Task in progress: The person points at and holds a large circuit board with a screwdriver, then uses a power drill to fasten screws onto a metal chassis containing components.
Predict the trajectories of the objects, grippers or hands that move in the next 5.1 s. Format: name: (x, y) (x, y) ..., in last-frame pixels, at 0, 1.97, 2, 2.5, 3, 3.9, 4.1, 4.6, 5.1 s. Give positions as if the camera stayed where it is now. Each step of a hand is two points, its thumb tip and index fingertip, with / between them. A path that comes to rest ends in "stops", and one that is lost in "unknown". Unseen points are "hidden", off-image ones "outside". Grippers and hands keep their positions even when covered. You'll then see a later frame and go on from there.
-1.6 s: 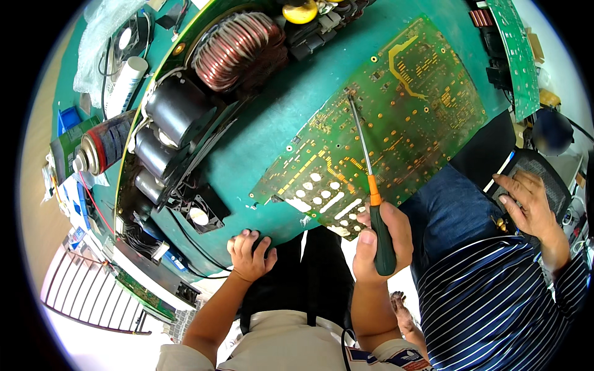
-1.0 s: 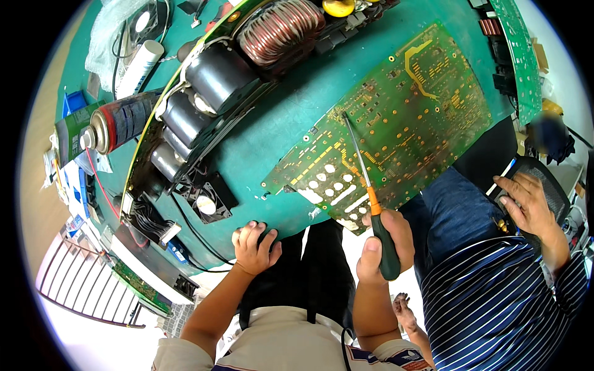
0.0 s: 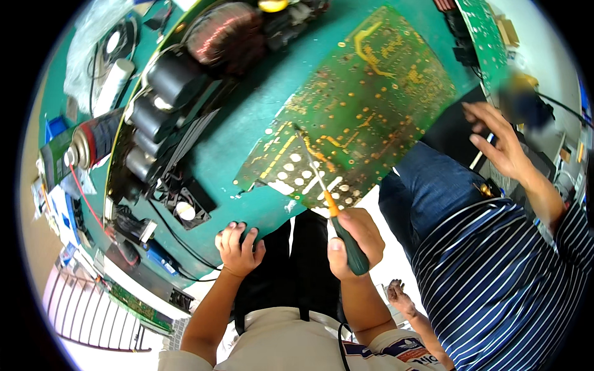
screwdriver with green and orange handle: (331, 203) (411, 174) (413, 173) (434, 142) (419, 96) (406, 90) (397, 102) (451, 143) (428, 178)
right hand: (337, 239)/(346, 215) (399, 207)/(419, 188) (400, 206)/(420, 187) (416, 169)/(436, 154) (407, 126)/(426, 107) (390, 123)/(411, 100) (394, 132)/(412, 110) (436, 163)/(454, 151) (415, 203)/(433, 189)

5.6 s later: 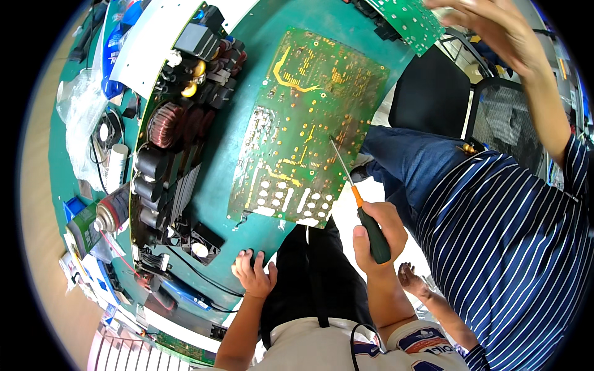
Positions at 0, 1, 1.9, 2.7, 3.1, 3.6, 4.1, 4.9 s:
screwdriver with green and orange handle: (358, 198) (310, 342) outside outside outside outside (242, 369) (229, 367)
left hand: (269, 262)/(259, 253) (227, 301)/(228, 298) (274, 330)/(271, 328) (268, 334)/(271, 332) (261, 330)/(265, 330) (256, 331)/(261, 329) (266, 335)/(269, 332) (257, 337)/(262, 334)
right hand: (356, 226)/(366, 207) (309, 342)/(312, 341) outside outside outside outside outside/(239, 368) outside/(226, 367)

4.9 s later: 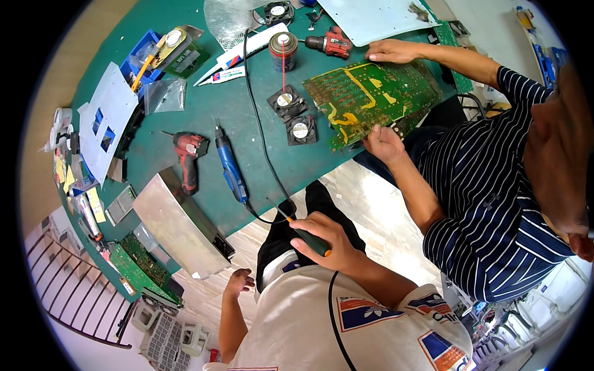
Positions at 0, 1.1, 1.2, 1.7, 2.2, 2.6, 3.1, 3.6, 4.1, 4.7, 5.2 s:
screwdriver with green and orange handle: (297, 226) (316, 233) (324, 236) (349, 229) (401, 189) (408, 149) (409, 138) (393, 133) (319, 127) (322, 119) (322, 119)
large green circuit board with white pads: (420, 109) (420, 109) (420, 109) (420, 109) (420, 109) (420, 109) (402, 94) (387, 95) stops
left hand: (247, 271)/(251, 272) (241, 261)/(245, 260) (240, 259)/(244, 258) (236, 268)/(241, 267) (248, 273)/(252, 268) (274, 267)/(274, 265) (279, 258)/(283, 256) (282, 252)/(283, 250) (295, 258)/(297, 257) (276, 278)/(279, 276) (239, 287)/(239, 283)
right hand: (295, 242)/(295, 224) (308, 251)/(307, 231) (314, 251)/(314, 229) (322, 269)/(330, 238) (390, 181)/(383, 185) (400, 144)/(395, 144) (397, 135)/(393, 135) (380, 136)/(378, 137) (316, 133)/(321, 130) (287, 156)/(282, 149) (233, 212)/(235, 211)

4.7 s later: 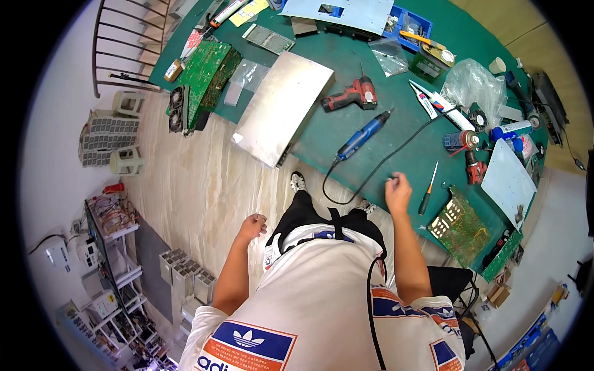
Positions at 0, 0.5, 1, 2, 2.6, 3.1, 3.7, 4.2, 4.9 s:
red and black cordless drill: (355, 95) (355, 95) (363, 99) (244, 244) (252, 231) (262, 207) (267, 197) (270, 194) (271, 192)
left hand: (264, 219)/(265, 220) (236, 187)/(237, 185) (218, 207)/(219, 207) (206, 184)/(209, 180) (241, 181)/(246, 173) (264, 165)/(270, 160) (268, 164)/(270, 160) stops
right hand: (391, 180)/(395, 174) (317, 153)/(317, 154) (350, 97)/(364, 110) (252, 232)/(259, 231) (255, 222)/(270, 220) (265, 200)/(279, 196) (270, 185)/(286, 184) (273, 181)/(288, 181) (274, 180)/(288, 179)

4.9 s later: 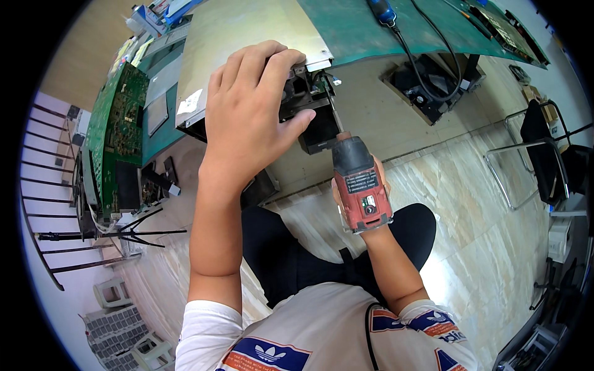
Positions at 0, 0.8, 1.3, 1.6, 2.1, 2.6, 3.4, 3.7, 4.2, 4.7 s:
red and black cordless drill: (360, 185) (366, 191) (367, 189) (366, 192) (361, 182) (358, 181) (356, 174) (352, 170) stops
left hand: (300, 110)/(299, 60) (298, 109)/(299, 61) (297, 109)/(299, 62) (296, 108)/(300, 61) (297, 109)/(300, 60) (291, 105)/(299, 61) (269, 88)/(297, 59) (280, 71)/(294, 51) (297, 51)/(300, 42) (291, 52)/(300, 41)
right hand: (335, 179)/(354, 149) (338, 187)/(351, 161) (338, 181)/(359, 150) (357, 178)/(362, 150) (331, 179)/(352, 147) (333, 177)/(353, 146) (319, 176)/(321, 163) (321, 175)/(337, 154) (314, 178)/(327, 162) (318, 176)/(327, 167)

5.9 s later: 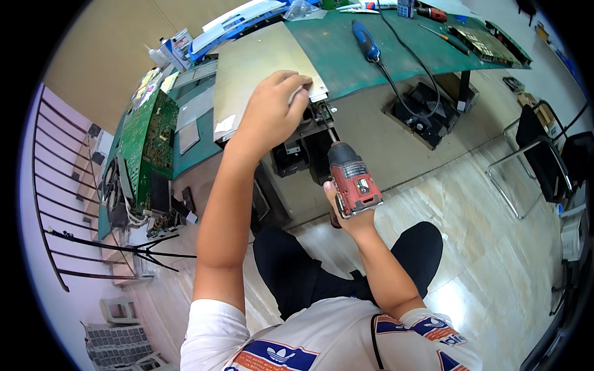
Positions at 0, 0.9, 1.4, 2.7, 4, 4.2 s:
red and black cordless drill: (353, 180) (358, 181) (368, 195) (456, 284) (488, 251) (490, 210)
left hand: (301, 91)/(306, 80) (302, 108)/(306, 92) (307, 148)/(325, 150) (346, 195)/(344, 191) (208, 161)/(213, 160) (213, 131)/(214, 131)
right hand: (325, 186)/(341, 168) (334, 187)/(340, 177) (338, 201)/(345, 183) (452, 290)/(453, 275) (483, 261)/(476, 253) (487, 217)/(476, 215)

